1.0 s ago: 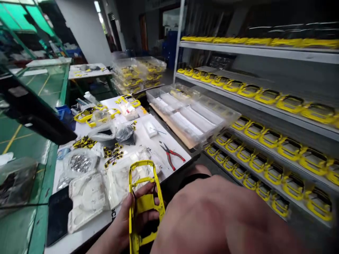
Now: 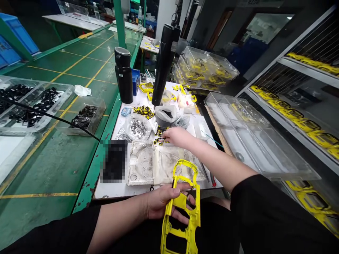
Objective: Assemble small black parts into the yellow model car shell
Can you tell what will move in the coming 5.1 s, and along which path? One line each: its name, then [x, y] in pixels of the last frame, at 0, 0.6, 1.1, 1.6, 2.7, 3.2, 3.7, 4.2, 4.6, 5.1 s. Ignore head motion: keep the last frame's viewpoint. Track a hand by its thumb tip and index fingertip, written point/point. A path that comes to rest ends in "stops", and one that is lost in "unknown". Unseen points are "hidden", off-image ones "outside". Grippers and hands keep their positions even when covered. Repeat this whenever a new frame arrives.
yellow model car shell: [182, 207] [179, 205] [182, 204] [190, 207] [219, 227] [236, 235] [226, 233] [217, 235] [219, 239] [221, 238]
small black and yellow hinge part: hidden [187, 131] [275, 226] [231, 194] [250, 202] [269, 224] [252, 220] [233, 200] [237, 197] [230, 201]
left hand: [179, 191]/[192, 190] [174, 176]/[190, 184] [175, 174]/[190, 183] [180, 173]/[195, 185] [217, 198]/[220, 199] [238, 214]/[234, 200] [233, 206]/[225, 199] [223, 201]/[217, 197] [224, 200]/[220, 201] [222, 195]/[219, 194]
right hand: [165, 140]/[164, 140] [193, 133]/[194, 139] [262, 210]/[255, 213] [234, 194]/[232, 197] [255, 208]/[264, 210] [272, 227]/[288, 230] [255, 222]/[268, 223] [242, 201]/[234, 202] [246, 197]/[238, 203] [234, 198]/[232, 200]

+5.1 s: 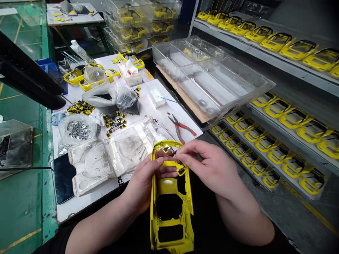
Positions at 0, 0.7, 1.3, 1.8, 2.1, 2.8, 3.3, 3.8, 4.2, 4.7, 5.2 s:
yellow model car shell: [171, 197] [169, 199] [170, 199] [169, 199] [169, 199] [169, 197] [169, 194] [169, 194] [163, 196] [153, 189] [147, 189]
small black and yellow hinge part: [174, 158] [158, 150] [170, 154] [169, 153] [168, 155] [169, 153] [169, 151] [168, 151] [158, 152] [145, 157] [143, 159]
left hand: [166, 157]/[172, 155] [162, 151]/[168, 155] [166, 155]/[170, 157] [165, 158]/[161, 152] [164, 158]/[162, 152] [164, 156]/[161, 151] [164, 153]/[162, 150] [163, 153]/[160, 148] [151, 167]/[152, 150] [139, 166]/[144, 154] [139, 167]/[145, 155]
right hand: [176, 154]/[177, 157] [167, 159]/[161, 157] [173, 157]/[172, 151] [178, 157]/[178, 144] [177, 158]/[178, 145] [179, 157]/[180, 146] [179, 155]/[180, 145] [178, 154]/[178, 144] [169, 151]/[170, 138] [111, 103]/[110, 103] [103, 103]/[107, 100]

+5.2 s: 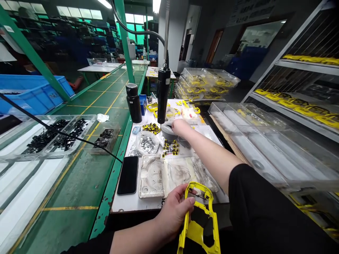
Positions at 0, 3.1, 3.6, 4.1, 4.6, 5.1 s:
yellow model car shell: [199, 229] [197, 192] [198, 238] stops
black electric screwdriver: [163, 95] [200, 138] [228, 154] [221, 154] [217, 152] [218, 153]
left hand: [199, 200]/[196, 190] [192, 194]/[191, 186] [195, 192]/[191, 185] stops
right hand: [168, 129]/[171, 128] [184, 137]/[181, 129] [224, 161]/[209, 150] [215, 159]/[203, 149] [207, 159]/[199, 151] [205, 161]/[198, 153]

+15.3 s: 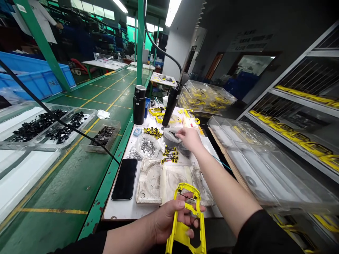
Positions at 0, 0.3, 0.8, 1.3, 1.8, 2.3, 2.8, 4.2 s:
yellow model car shell: [186, 226] [186, 225] [186, 227] [186, 227] [186, 231] [188, 248] [191, 248] [190, 243]
black electric screwdriver: [171, 107] [171, 107] [171, 107] [171, 107] [174, 104] [219, 142] [271, 176] [262, 174]
right hand: [175, 134]/[178, 135] [175, 145]/[173, 141] [168, 160]/[166, 154] [164, 148]/[162, 142] [173, 111]/[174, 102] [219, 164]/[202, 152] [249, 182]/[232, 169] [221, 178]/[215, 174]

